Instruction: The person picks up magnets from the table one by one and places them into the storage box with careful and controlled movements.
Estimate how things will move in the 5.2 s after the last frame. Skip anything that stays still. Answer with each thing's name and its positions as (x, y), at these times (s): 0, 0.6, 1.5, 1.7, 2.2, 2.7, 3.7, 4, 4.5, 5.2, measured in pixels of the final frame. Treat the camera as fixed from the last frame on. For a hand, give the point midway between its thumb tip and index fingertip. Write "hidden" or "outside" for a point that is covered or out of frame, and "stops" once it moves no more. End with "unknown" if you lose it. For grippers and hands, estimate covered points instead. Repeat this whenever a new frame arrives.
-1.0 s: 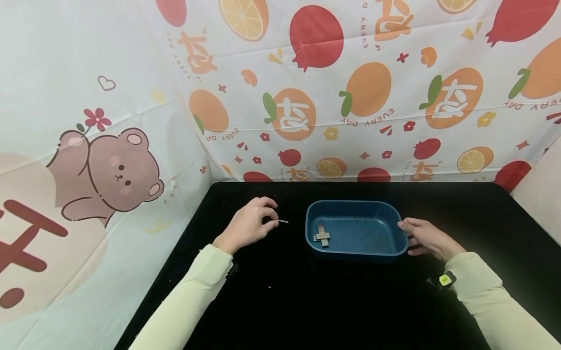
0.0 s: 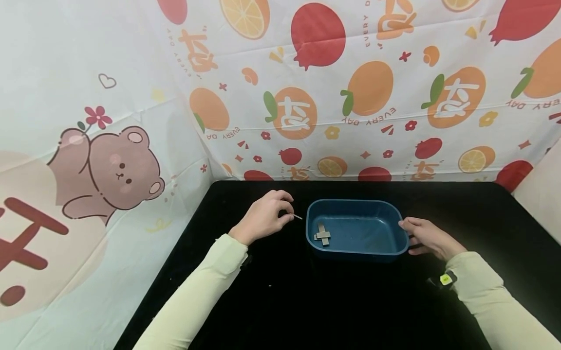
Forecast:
small silver bar magnet: (297, 217) (307, 220) (320, 225) (322, 227) (322, 232) (323, 234) (327, 236) stops
left hand: (278, 218) (289, 219) (305, 223) (307, 223) (309, 227) (310, 230) (313, 228) (306, 224) (294, 221) (268, 223)

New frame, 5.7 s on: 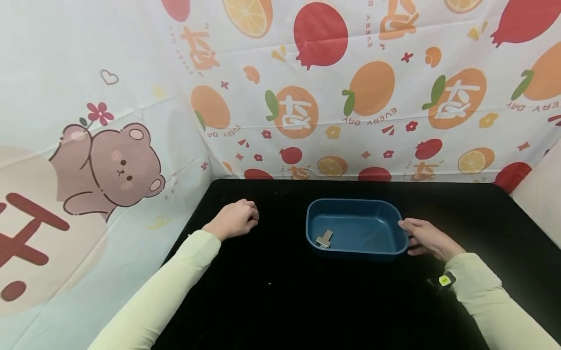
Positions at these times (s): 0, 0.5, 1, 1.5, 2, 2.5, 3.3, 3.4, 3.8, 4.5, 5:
small silver bar magnet: hidden (242, 227) (243, 227) (243, 228) (242, 225) (242, 225) (250, 221) (251, 220) (260, 214) (283, 210) (301, 210)
left hand: (242, 223) (225, 225) (224, 230) (223, 232) (222, 231) (222, 232) (231, 226) (232, 225) (241, 219) (264, 214) (281, 212)

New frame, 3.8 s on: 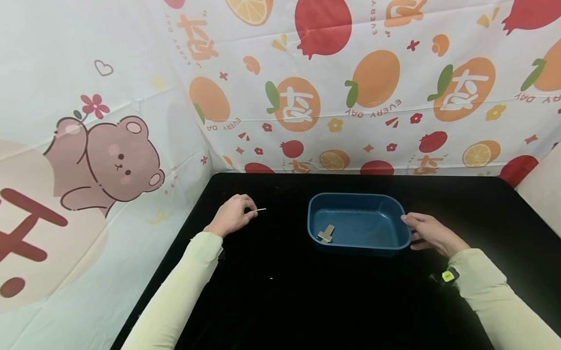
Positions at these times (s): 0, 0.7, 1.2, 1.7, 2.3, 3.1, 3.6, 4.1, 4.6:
small silver bar magnet: (260, 209) (284, 205) (302, 205) (317, 208) (323, 215) (323, 221) (324, 226) (328, 229) hidden
left hand: (242, 215) (265, 209) (282, 208) (299, 208) (308, 215) (311, 219) (313, 221) (317, 222) unknown

